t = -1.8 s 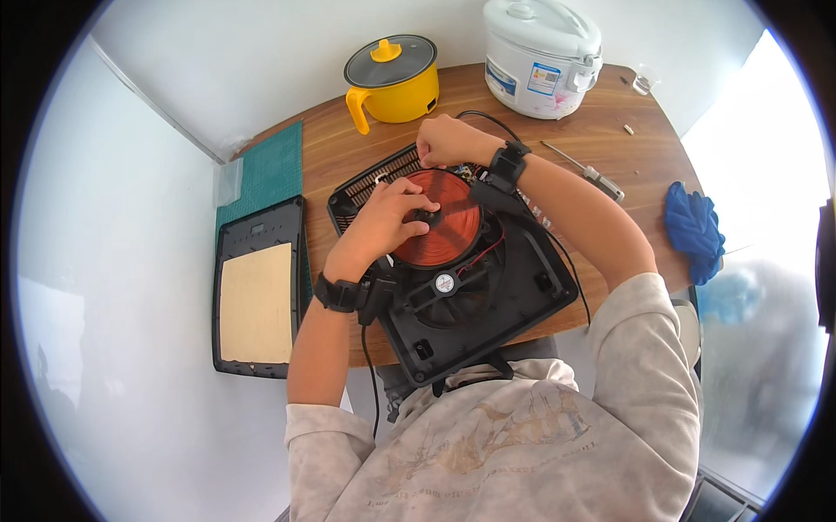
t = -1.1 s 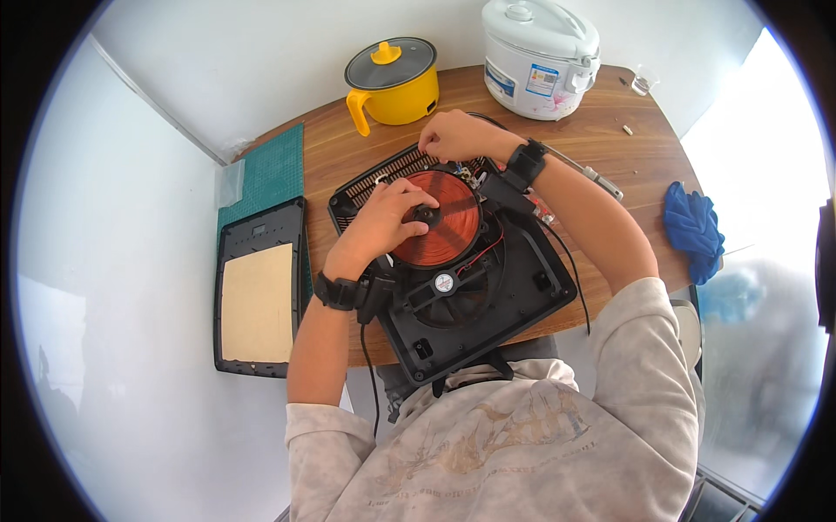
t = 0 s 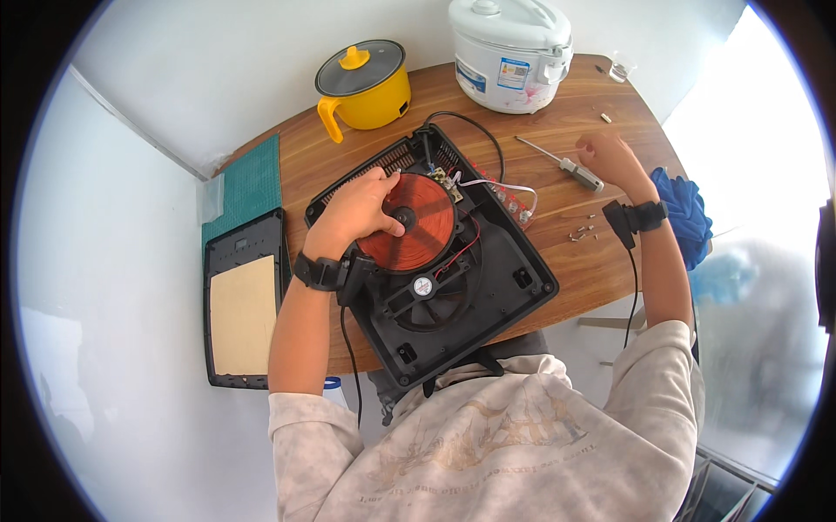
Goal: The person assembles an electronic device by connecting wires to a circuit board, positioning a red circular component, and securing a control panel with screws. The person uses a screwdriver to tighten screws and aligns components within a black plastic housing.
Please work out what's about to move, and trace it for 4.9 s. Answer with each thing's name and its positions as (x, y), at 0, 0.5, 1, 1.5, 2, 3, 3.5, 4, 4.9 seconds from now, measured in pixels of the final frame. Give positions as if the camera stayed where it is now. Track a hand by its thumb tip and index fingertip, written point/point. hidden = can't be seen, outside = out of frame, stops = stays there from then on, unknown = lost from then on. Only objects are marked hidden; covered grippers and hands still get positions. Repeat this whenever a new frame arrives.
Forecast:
gray and white handled screwdriver: (567, 164) (566, 165) (487, 153) (439, 140) (437, 141) (430, 140) (437, 141) (437, 142) (414, 130)
right hand: (583, 150)/(581, 147) (577, 175)/(579, 166) (514, 156)/(509, 141) (470, 141)/(452, 127) (471, 142)/(452, 129) (461, 143)/(444, 129) (471, 142)/(451, 130) (473, 143)/(453, 131) (448, 118)/(424, 122)

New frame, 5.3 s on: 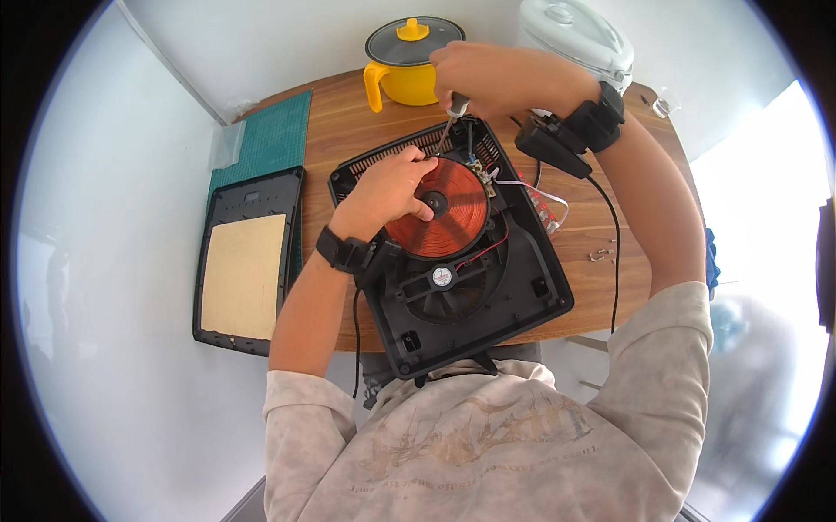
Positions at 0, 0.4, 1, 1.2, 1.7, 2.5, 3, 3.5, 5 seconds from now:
gray and white handled screwdriver: (455, 112) (448, 108) (443, 114) (435, 123) (420, 114) (426, 110) (433, 111) (430, 114) (466, 115)
right hand: (477, 100)/(457, 103) (469, 98)/(451, 97) (448, 102)/(438, 97) (427, 106)/(424, 97) (409, 98)/(396, 84) (407, 87)/(402, 76) (407, 89)/(409, 71) (425, 88)/(411, 66) (483, 106)/(476, 88)

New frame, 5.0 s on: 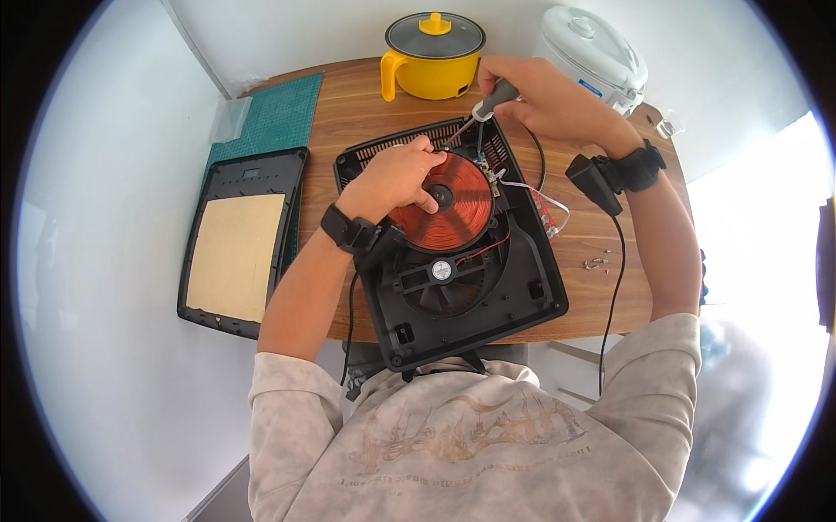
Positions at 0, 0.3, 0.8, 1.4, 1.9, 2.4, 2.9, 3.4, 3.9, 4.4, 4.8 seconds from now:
gray and white handled screwdriver: (482, 112) (484, 113) (487, 103) (488, 100) (490, 108) (482, 115) (469, 112) (458, 115) (445, 115) (439, 107) (449, 98)
right hand: (499, 105)/(495, 87) (501, 107)/(497, 89) (496, 92)/(494, 73) (498, 88)/(498, 71) (507, 104)/(504, 86) (504, 112)/(494, 96) (480, 102)/(474, 94) (452, 97)/(459, 79) (448, 111)/(433, 91) (418, 96)/(425, 72) (421, 68)/(436, 48)

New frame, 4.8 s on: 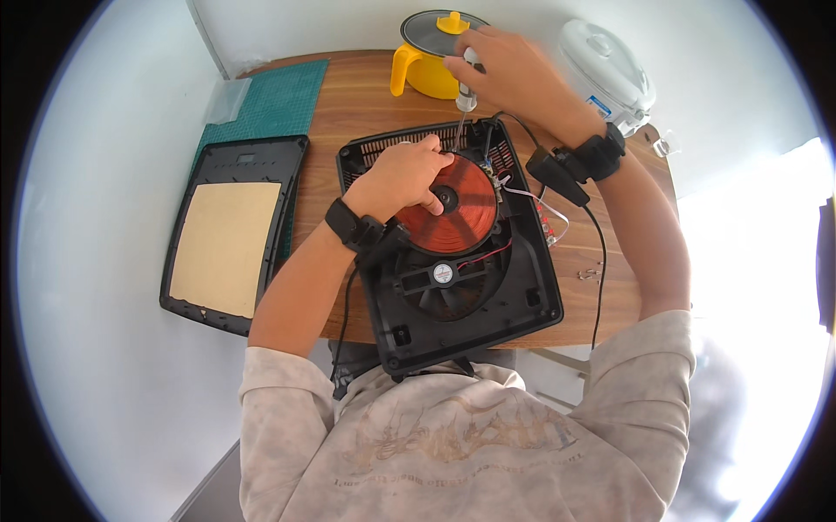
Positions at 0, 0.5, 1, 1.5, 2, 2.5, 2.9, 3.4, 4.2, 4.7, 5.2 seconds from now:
gray and white handled screwdriver: (466, 100) (480, 96) (475, 110) (468, 110) (481, 117) (496, 116) (503, 125) (497, 126) (484, 136) (506, 121) (501, 116)
right hand: (443, 67)/(458, 48) (485, 66)/(482, 55) (476, 84)/(496, 75) (473, 90)/(465, 71) (468, 80)/(516, 93) (506, 106)/(511, 93) (527, 125)/(520, 109) (521, 130)/(508, 110) (481, 136)/(508, 134) (522, 121)/(523, 109) (534, 113)/(509, 104)

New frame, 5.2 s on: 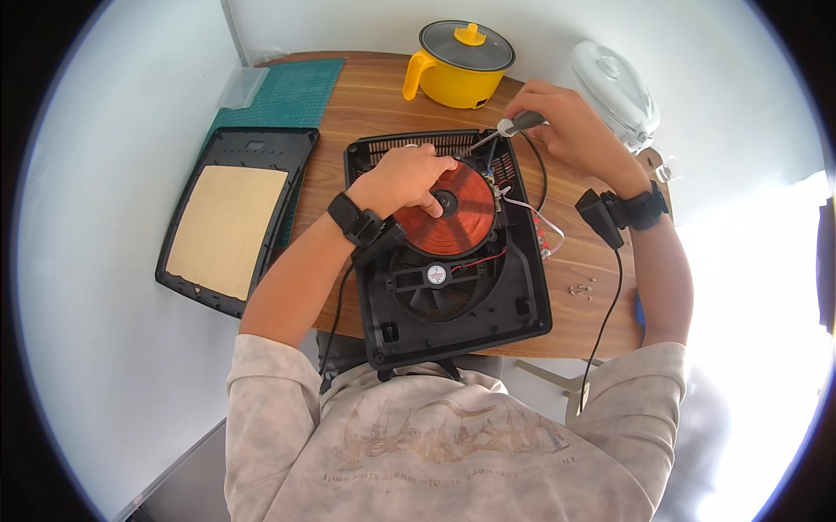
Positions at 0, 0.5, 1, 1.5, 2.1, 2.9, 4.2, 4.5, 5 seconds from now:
gray and white handled screwdriver: (506, 127) (504, 119) (489, 111) (495, 111) (499, 109) (498, 111) (502, 109) (491, 105) (485, 125)
right hand: (538, 126)/(514, 115) (538, 115)/(511, 108) (515, 98)/(497, 97) (524, 101)/(504, 99) (522, 102)/(506, 97) (527, 102)/(507, 99) (523, 101)/(506, 94) (515, 93)/(494, 90) (486, 106)/(500, 102)

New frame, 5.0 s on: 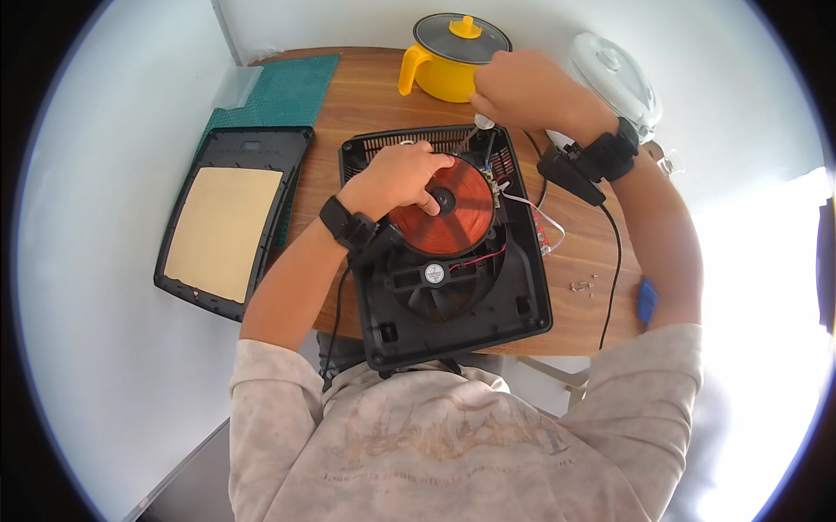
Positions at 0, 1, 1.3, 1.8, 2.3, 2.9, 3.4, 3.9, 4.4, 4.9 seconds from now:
gray and white handled screwdriver: (483, 121) (484, 119) (475, 124) (485, 117) (486, 116) (491, 129) (521, 112) (529, 135) (519, 138) (515, 142)
left hand: (428, 216)/(448, 164) (430, 212)/(431, 161) (432, 216)/(427, 166) (432, 211)/(429, 164) (431, 210)/(429, 163) (431, 212)/(430, 162) (430, 207)/(432, 157) (424, 157)/(422, 152) (426, 156)/(425, 150) (435, 173)/(420, 158)
right hand: (484, 102)/(498, 97) (508, 116)/(487, 108) (483, 121)/(482, 109) (485, 97)/(491, 71) (502, 110)/(485, 95) (485, 114)/(526, 121) (528, 116)/(546, 117) (534, 144)/(549, 127) (523, 142)/(529, 129) (519, 145)/(525, 134)

